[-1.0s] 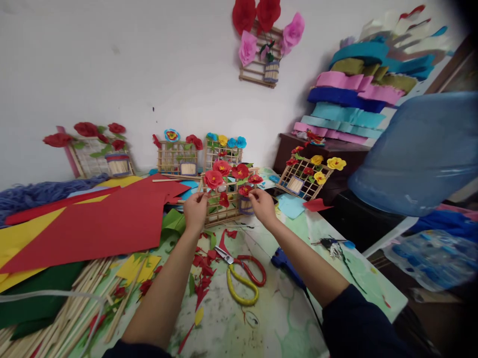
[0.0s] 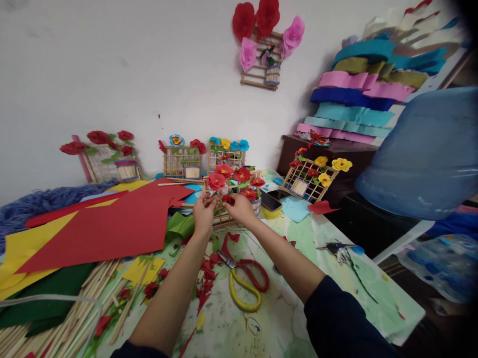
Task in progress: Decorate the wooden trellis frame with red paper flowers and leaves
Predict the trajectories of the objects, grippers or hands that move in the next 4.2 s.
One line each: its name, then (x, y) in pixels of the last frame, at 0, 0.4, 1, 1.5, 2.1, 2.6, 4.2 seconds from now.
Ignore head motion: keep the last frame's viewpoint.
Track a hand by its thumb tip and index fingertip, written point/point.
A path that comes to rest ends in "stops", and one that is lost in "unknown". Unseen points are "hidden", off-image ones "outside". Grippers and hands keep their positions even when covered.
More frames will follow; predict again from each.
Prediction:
left hand: (217, 199)/(210, 194) (217, 200)/(214, 197) (209, 196)/(208, 196) (222, 199)/(221, 201) (221, 201)/(218, 202) (223, 202)/(220, 205) (210, 210)/(207, 207)
right hand: (224, 204)/(227, 203) (225, 204)/(227, 203) (224, 205)/(228, 204) (236, 208)/(233, 198) (277, 196)/(272, 190) (270, 199)/(266, 194) (260, 198)/(257, 197)

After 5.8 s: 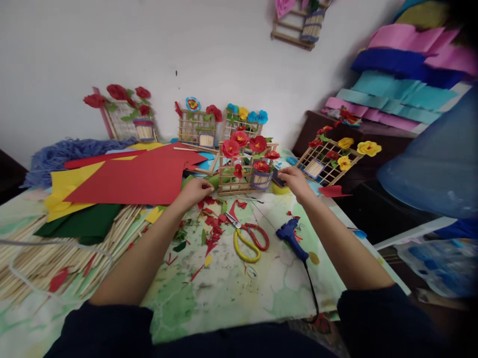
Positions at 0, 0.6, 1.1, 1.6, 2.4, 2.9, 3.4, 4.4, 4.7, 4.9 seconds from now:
blue hot glue gun: (291, 237) (291, 237) (291, 237) (289, 230) (292, 226) (285, 233) (290, 231) (279, 232) stops
green paper leaf: hidden hidden hidden (220, 184) (239, 191) (247, 198) (249, 203) (245, 199) (251, 202) (251, 201)
left hand: (214, 192)/(214, 190) (221, 204)/(228, 206) (221, 198)/(224, 199) (227, 187)/(219, 192) (248, 196)/(244, 197) (255, 202)/(252, 205) (257, 206)/(257, 211) (255, 208)/(250, 207) (256, 211)/(248, 205) (253, 208)/(248, 202)

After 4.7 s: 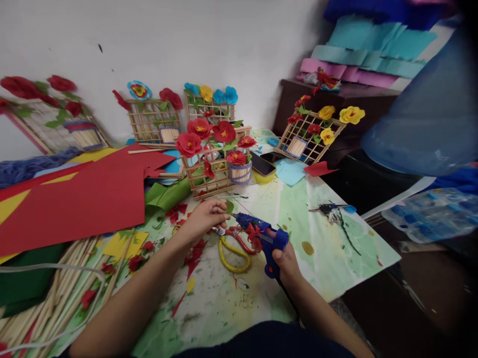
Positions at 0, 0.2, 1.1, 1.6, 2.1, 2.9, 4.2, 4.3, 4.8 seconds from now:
green paper leaf: (229, 207) (228, 205) (233, 207) (236, 208) (235, 208) (234, 208) (192, 179) (181, 177) (189, 175)
left hand: (234, 217)/(226, 210) (231, 215)/(226, 206) (233, 213)/(230, 206) (233, 213)/(231, 207) (233, 213)/(231, 207) (233, 213)/(231, 207) (189, 187)/(187, 181) (180, 181)/(178, 175) (184, 179)/(184, 173)
right hand: (275, 252)/(258, 239) (274, 252)/(259, 238) (267, 254)/(257, 237) (265, 250)/(259, 245) (265, 250)/(259, 246) (263, 252)/(259, 248) (267, 239)/(272, 234) (266, 242)/(271, 235) (233, 187)/(235, 189)

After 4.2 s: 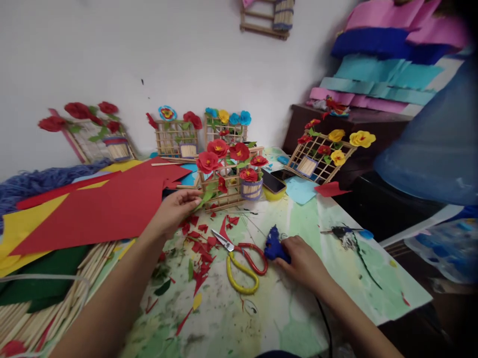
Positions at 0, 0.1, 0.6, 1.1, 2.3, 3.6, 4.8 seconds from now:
green paper leaf: (208, 193) (199, 191) (204, 189) (211, 183) stops
left hand: (205, 200)/(203, 194) (198, 194)/(196, 189) (200, 192)/(200, 187) (205, 188)/(199, 177) (209, 184)/(201, 173) (209, 185)/(199, 173) (207, 183)/(196, 175)
right hand: (277, 259)/(282, 255) (275, 263)/(281, 255) (246, 203)/(247, 205) (224, 179)/(223, 182) (219, 175)/(220, 176) stops

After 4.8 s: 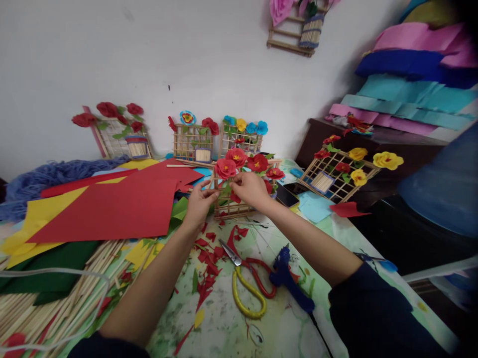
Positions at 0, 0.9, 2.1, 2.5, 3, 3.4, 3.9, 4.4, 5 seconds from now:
left hand: (221, 192)/(211, 181) (222, 191)/(213, 180) (204, 184)/(196, 179) (211, 188)/(207, 187) (218, 193)/(209, 190) (215, 193)/(208, 184) (215, 189)/(215, 189) stops
right hand: (233, 183)/(233, 187) (233, 182)/(233, 185) (239, 177)/(238, 181) (255, 192)/(251, 195) (248, 218)/(243, 222) (255, 222)/(250, 224) (243, 196)/(242, 191) (234, 186)/(234, 188) (238, 184)/(233, 185)

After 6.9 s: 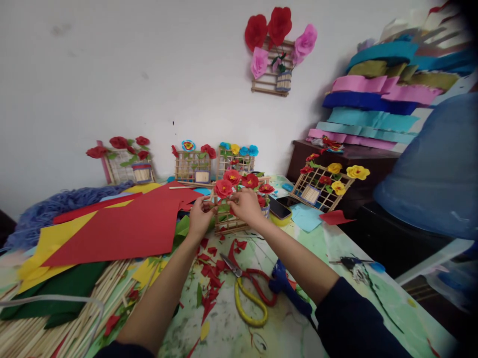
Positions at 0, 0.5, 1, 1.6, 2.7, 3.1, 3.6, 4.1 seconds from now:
left hand: (219, 207)/(210, 197) (217, 206)/(211, 198) (221, 208)/(214, 199) (225, 209)/(216, 197) (222, 212)/(215, 198) (223, 210)/(215, 197) (222, 208)/(214, 197) (209, 202)/(205, 200)
right hand: (230, 202)/(231, 200) (228, 198)/(231, 199) (228, 198)/(228, 201) (222, 202)/(222, 205) (221, 213)/(223, 206) (226, 204)/(224, 204) (227, 204)/(226, 203) (256, 206)/(255, 210)

